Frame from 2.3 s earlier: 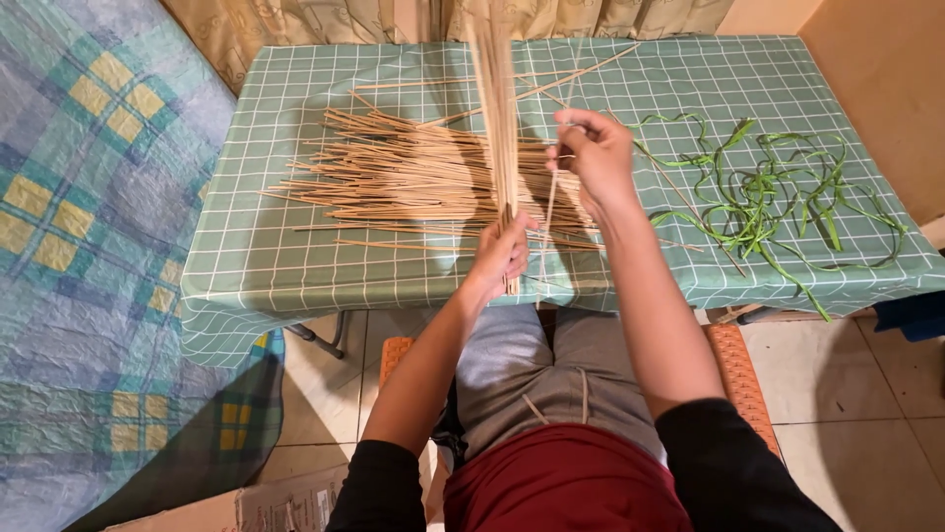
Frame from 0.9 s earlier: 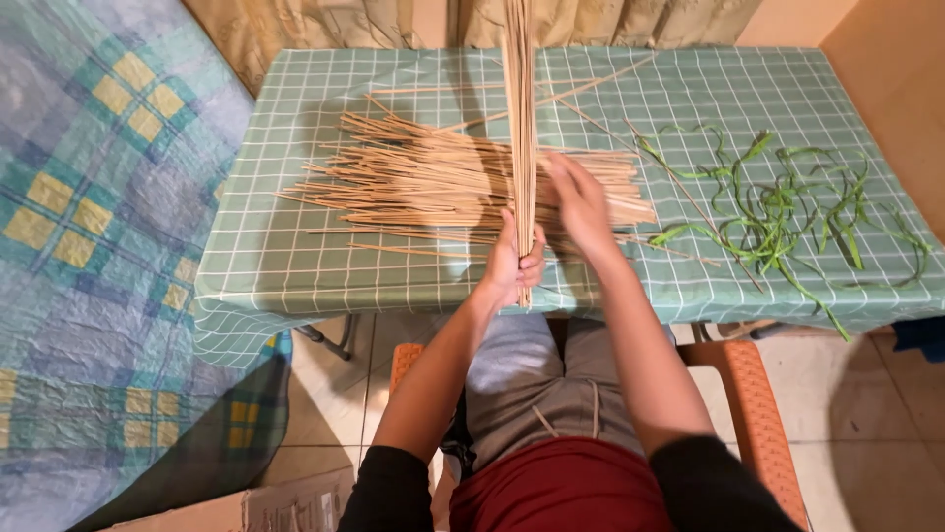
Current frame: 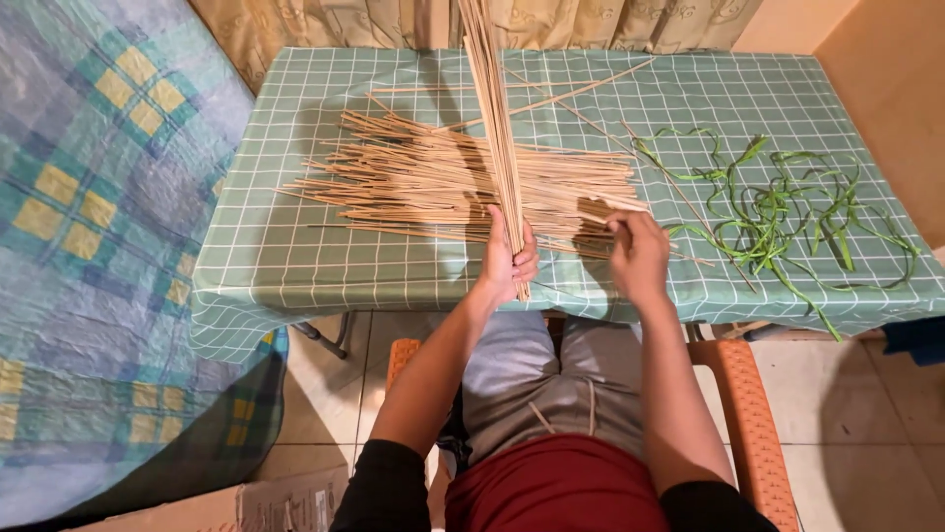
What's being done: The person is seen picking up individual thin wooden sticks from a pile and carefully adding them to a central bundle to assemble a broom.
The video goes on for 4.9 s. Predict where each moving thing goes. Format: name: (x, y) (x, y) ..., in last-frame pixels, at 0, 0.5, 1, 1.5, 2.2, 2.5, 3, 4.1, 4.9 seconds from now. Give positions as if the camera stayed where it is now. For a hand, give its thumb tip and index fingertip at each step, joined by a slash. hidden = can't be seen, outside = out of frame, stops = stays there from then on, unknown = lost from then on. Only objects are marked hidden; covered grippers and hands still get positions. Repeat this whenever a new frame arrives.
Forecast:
bundle of thin wooden sticks: (496, 133) (511, 139) (520, 138) (506, 139) (500, 144) (490, 145) (484, 145) (499, 150) (500, 132)
thin wooden stick: (532, 192) (622, 182) (559, 126) (466, 217) (538, 140) (511, 146) (506, 150) (521, 146) hidden
left hand: (486, 207)/(528, 238) (495, 207)/(537, 237) (545, 216)/(537, 243) (530, 209)/(529, 243) (518, 206)/(530, 236) (522, 208)/(528, 233) (518, 204)/(521, 233) (519, 203)/(527, 225) (528, 207)/(535, 232)
right hand: (612, 225)/(607, 225) (581, 228)/(612, 200) (533, 248)/(549, 235) (539, 248)/(545, 237) (530, 324)/(540, 277) (521, 312)/(546, 279) (523, 309)/(540, 284) (586, 248)/(587, 247) (577, 245)/(577, 233)

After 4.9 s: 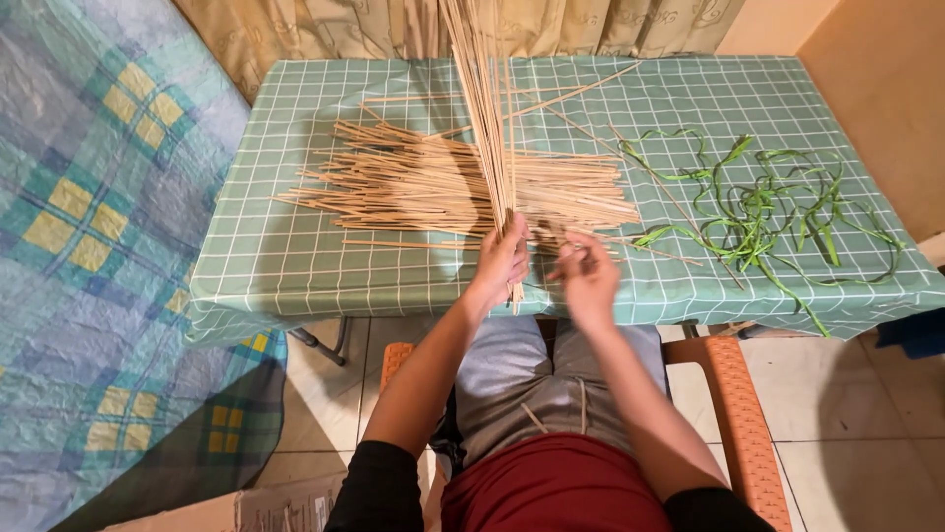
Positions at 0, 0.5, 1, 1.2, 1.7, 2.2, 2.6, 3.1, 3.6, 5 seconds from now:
bundle of thin wooden sticks: (490, 140) (495, 144) (480, 145) (478, 147) (472, 152) (455, 180) (457, 178) (475, 156) (487, 154) (497, 150)
thin wooden stick: (512, 155) (510, 159) (505, 219) (504, 220) (498, 221) (489, 234) (484, 229) hidden hidden hidden
left hand: (519, 212)/(527, 237) (530, 219)/(525, 244) (517, 215)/(520, 243) (515, 214)/(522, 237) (500, 210)/(513, 232) (484, 212)/(501, 232) (486, 210)/(499, 231) (506, 210)/(510, 239) (502, 210)/(525, 232) (527, 225)/(535, 236)
right hand: (568, 249)/(568, 238) (518, 277)/(520, 257) (512, 316)/(526, 241) (516, 333)/(520, 249) (515, 355)/(519, 238) (555, 405)/(498, 291) (532, 369)/(512, 270) (511, 299)/(523, 260) (571, 229)/(570, 221) (574, 240)/(588, 201)

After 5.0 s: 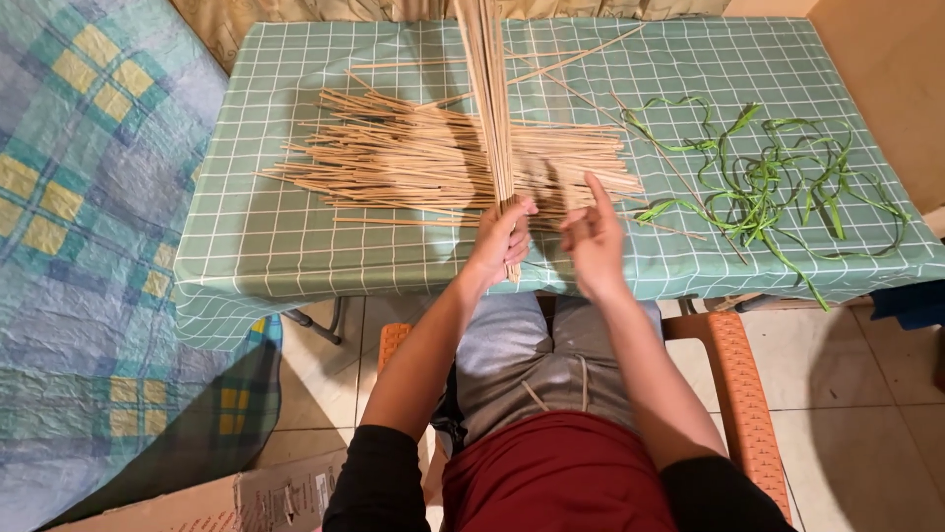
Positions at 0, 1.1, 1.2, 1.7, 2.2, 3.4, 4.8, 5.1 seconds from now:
bundle of thin wooden sticks: (495, 118) (465, 134) (461, 132) (458, 144) (480, 130) (486, 119) (494, 115) (497, 112)
thin wooden stick: (558, 185) (479, 164) (476, 162) (467, 165) hidden hidden hidden hidden
left hand: (526, 199)/(535, 210) (524, 202)/(511, 222) (522, 203)/(508, 223) (507, 193)/(499, 212) (521, 190)/(516, 222) (518, 196)/(531, 201) (524, 199)/(537, 207) (525, 199)/(537, 206)
right hand: (575, 214)/(590, 173) (527, 273)/(523, 232) (530, 270)/(525, 232) (530, 327)/(511, 239) (523, 307)/(523, 224) (579, 217)/(582, 203) (591, 210)/(585, 207) (589, 211)/(590, 205)

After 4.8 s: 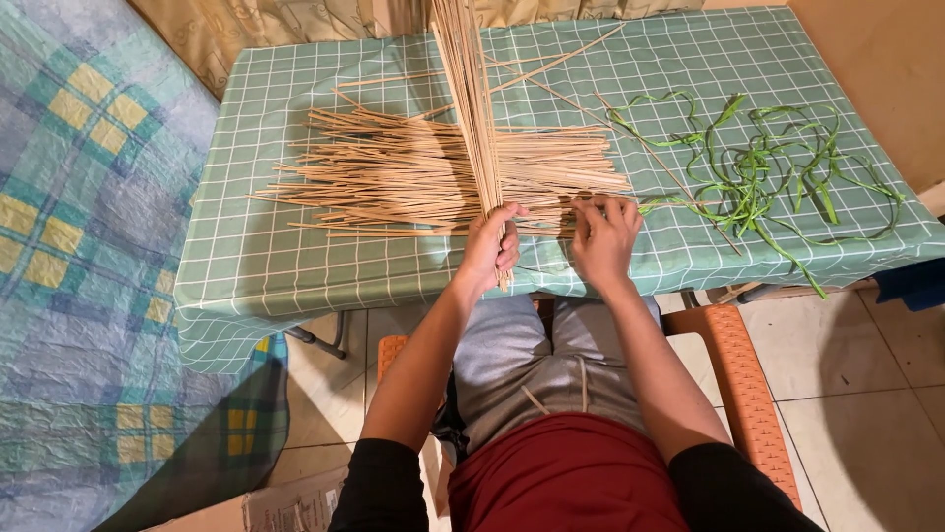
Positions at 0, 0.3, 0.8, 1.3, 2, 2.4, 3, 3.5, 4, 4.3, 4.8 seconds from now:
bundle of thin wooden sticks: (475, 126) (479, 122) (485, 129) (492, 126) (482, 124) (507, 129) (475, 134) (475, 135) (475, 135) (488, 131) (494, 133)
thin wooden stick: hidden hidden (533, 142) (531, 146) (494, 123) hidden hidden hidden hidden hidden hidden
thin wooden stick: hidden hidden hidden hidden hidden hidden hidden (507, 181) (478, 142) (450, 117) (446, 131)
left hand: (512, 205)/(525, 212) (513, 206)/(525, 211) (515, 208)/(527, 213) (524, 214)/(527, 227) (528, 228)/(519, 225) (522, 237)/(523, 227) (496, 198)/(514, 218) (502, 204)/(515, 220) (512, 200)/(525, 213) (521, 210)/(526, 231) (515, 200)/(527, 226)
right hand: (580, 212)/(574, 210) (579, 213)/(579, 207) (629, 209)/(617, 198) (522, 181)/(529, 171) (511, 187)/(516, 168) (505, 202)/(516, 170) (549, 238)/(545, 232) (583, 217)/(574, 207) (530, 234)/(527, 215) (512, 247)/(515, 243) (507, 260)/(505, 243)

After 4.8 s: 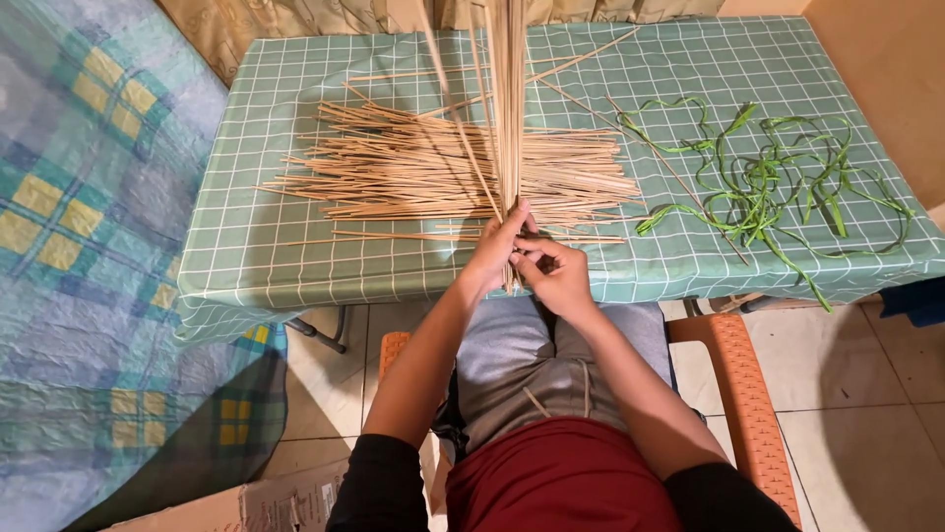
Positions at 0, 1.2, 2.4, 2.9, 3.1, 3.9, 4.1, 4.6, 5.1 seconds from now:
bundle of thin wooden sticks: (508, 130) (478, 133) (481, 133) (469, 126) (473, 125) (486, 127) (487, 129) (488, 129) (480, 132)
thin wooden stick: hidden hidden hidden hidden hidden (483, 168) (484, 130) (532, 153) (493, 147)
left hand: (526, 198)/(536, 225) (507, 189)/(514, 221) (517, 194)/(514, 226) (513, 193)/(525, 218) (516, 194)/(529, 219) (529, 207)/(531, 238) (529, 207)/(531, 237) (527, 202)/(530, 230) (525, 200)/(525, 229)
right hand: (515, 258)/(515, 241) (513, 285)/(518, 220) (511, 289)/(519, 222) (561, 248)/(559, 231) (571, 239)/(574, 237) (608, 224)/(602, 221) (612, 226)/(601, 217) (569, 237)/(568, 207) (516, 263)/(526, 235)

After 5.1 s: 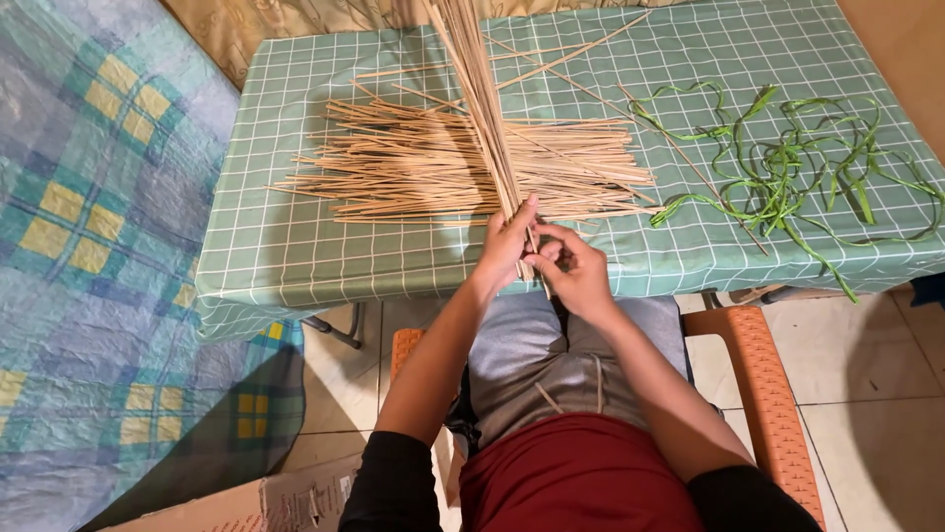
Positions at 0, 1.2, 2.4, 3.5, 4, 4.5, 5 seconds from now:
thin wooden stick: hidden hidden hidden hidden (554, 140) (536, 148) (487, 137)
left hand: (534, 194)/(535, 224) (520, 196)/(525, 212) (490, 185)/(530, 212) (543, 203)/(534, 217) (540, 204)/(531, 212) (536, 198)/(534, 215) (536, 193)/(537, 222)
right hand: (526, 258)/(536, 230) (529, 292)/(533, 257) (610, 196)/(612, 183) (618, 200)/(612, 199) (649, 191)/(645, 181) (589, 218)/(597, 204) (524, 254)/(531, 244)

